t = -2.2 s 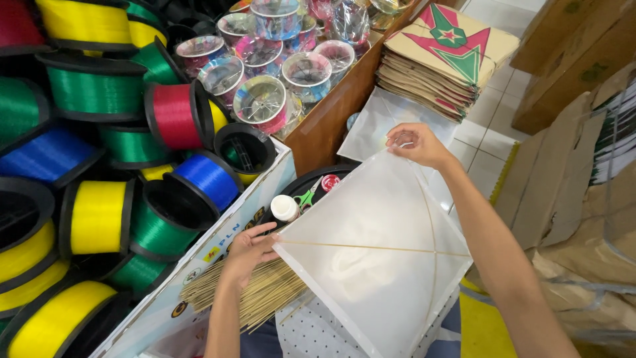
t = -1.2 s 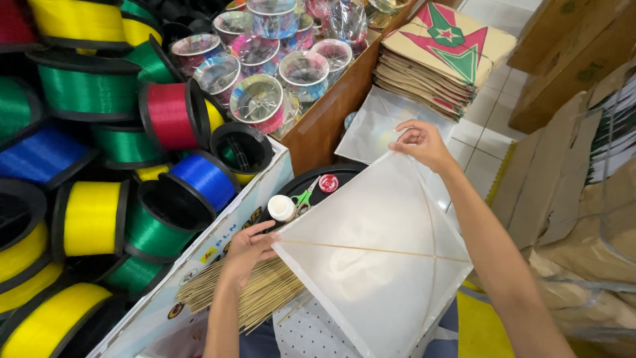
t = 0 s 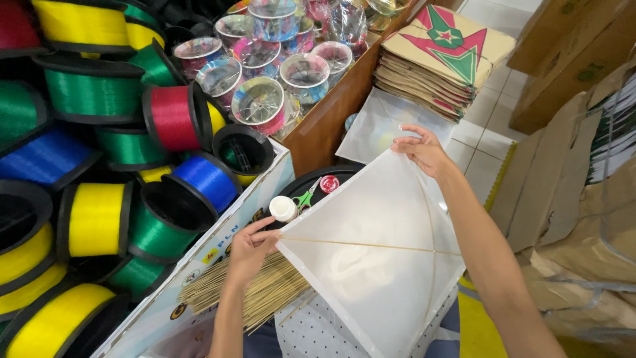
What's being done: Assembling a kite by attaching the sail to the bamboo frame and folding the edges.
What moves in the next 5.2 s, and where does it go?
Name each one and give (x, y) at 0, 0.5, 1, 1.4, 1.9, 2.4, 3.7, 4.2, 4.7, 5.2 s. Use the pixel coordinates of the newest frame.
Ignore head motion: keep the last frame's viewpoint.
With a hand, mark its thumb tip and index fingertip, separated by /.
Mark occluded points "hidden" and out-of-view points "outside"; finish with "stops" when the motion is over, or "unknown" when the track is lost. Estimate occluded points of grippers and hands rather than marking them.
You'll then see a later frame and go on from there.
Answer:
left hand: (280, 237)/(275, 217) (282, 239)/(278, 218) (287, 236)/(279, 219) (289, 229)/(289, 220) (292, 229)/(291, 217) (301, 217)/(302, 213) (326, 211)/(327, 201) (341, 202)/(341, 196) (345, 194)/(341, 192) (348, 193)/(345, 187)
right hand: (393, 150)/(401, 128) (393, 150)/(400, 129) (394, 151)/(402, 128) (392, 150)/(401, 130) (391, 151)/(400, 132) (390, 153)/(398, 133) (385, 152)/(394, 131) (387, 151)/(395, 131) (382, 152)/(390, 131) (380, 154)/(387, 132)

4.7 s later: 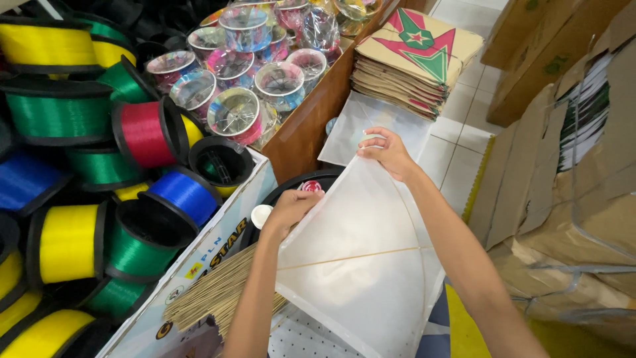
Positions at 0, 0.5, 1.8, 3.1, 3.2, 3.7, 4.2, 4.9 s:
white translucent kite with bamboo frame: (354, 260) (354, 261) (358, 261) (358, 253) (357, 253) (353, 245) stops
left hand: (323, 198)/(321, 197) (326, 198)/(324, 191) (336, 201)/(315, 175) (280, 225)/(261, 200) (276, 229)/(258, 205) (255, 230)/(237, 214) (251, 230)/(233, 218) (252, 233)/(234, 221)
right hand: (359, 154)/(365, 133) (357, 156)/(362, 135) (341, 190)/(328, 167) (374, 142)/(377, 122) (374, 142)/(378, 125) (375, 134)/(383, 120) (372, 132)/(378, 118) (374, 128)/(376, 115)

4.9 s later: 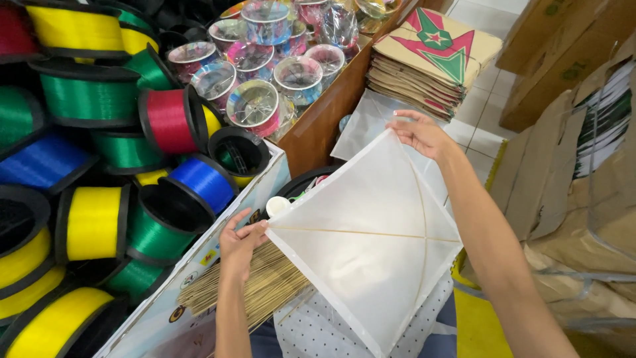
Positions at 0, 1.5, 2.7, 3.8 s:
white translucent kite with bamboo frame: (369, 237) (348, 210) (340, 179) (347, 191)
left hand: (269, 222)/(250, 210) (240, 236)/(230, 229) (210, 219)/(270, 197) (257, 239)/(313, 215)
right hand: (392, 124)/(394, 112) (403, 170)/(392, 149) (378, 87)/(367, 74) (384, 113)/(385, 99)

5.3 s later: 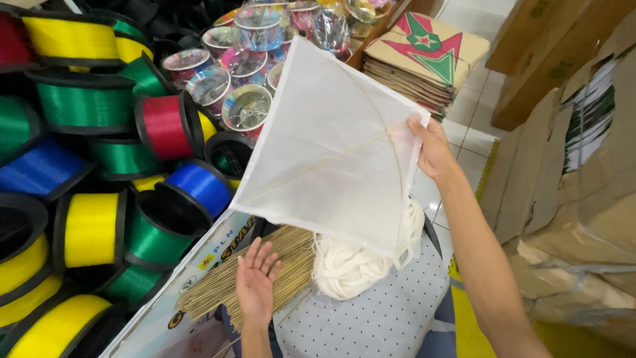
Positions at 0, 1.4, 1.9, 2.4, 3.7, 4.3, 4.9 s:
white translucent kite with bamboo frame: (335, 154) (324, 142) (340, 142) (358, 130) (349, 119) (354, 217) (369, 251)
left hand: (240, 258)/(259, 239) (352, 241)/(339, 240) (355, 247)/(327, 233) (359, 239)/(341, 225) (213, 146)/(215, 157) (243, 175)/(244, 180) (276, 219)/(274, 226)
right hand: (410, 119)/(403, 117) (370, 184)/(380, 152) (374, 207)/(389, 171) (381, 198)/(400, 168) (424, 130)/(484, 98) (416, 158)/(426, 127) (377, 201)/(378, 174)

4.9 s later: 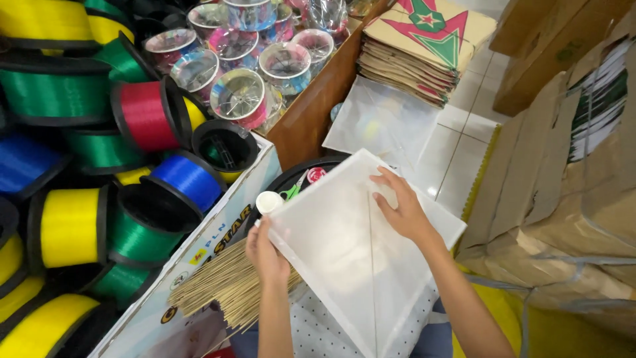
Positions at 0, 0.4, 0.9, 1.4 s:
left hand: (269, 215)/(268, 222) (274, 224)/(276, 225) (276, 219)/(276, 220) (278, 216)/(281, 218)
right hand: (377, 195)/(378, 167) (343, 176)/(335, 159) (293, 201)/(277, 185) (297, 204)/(269, 186)

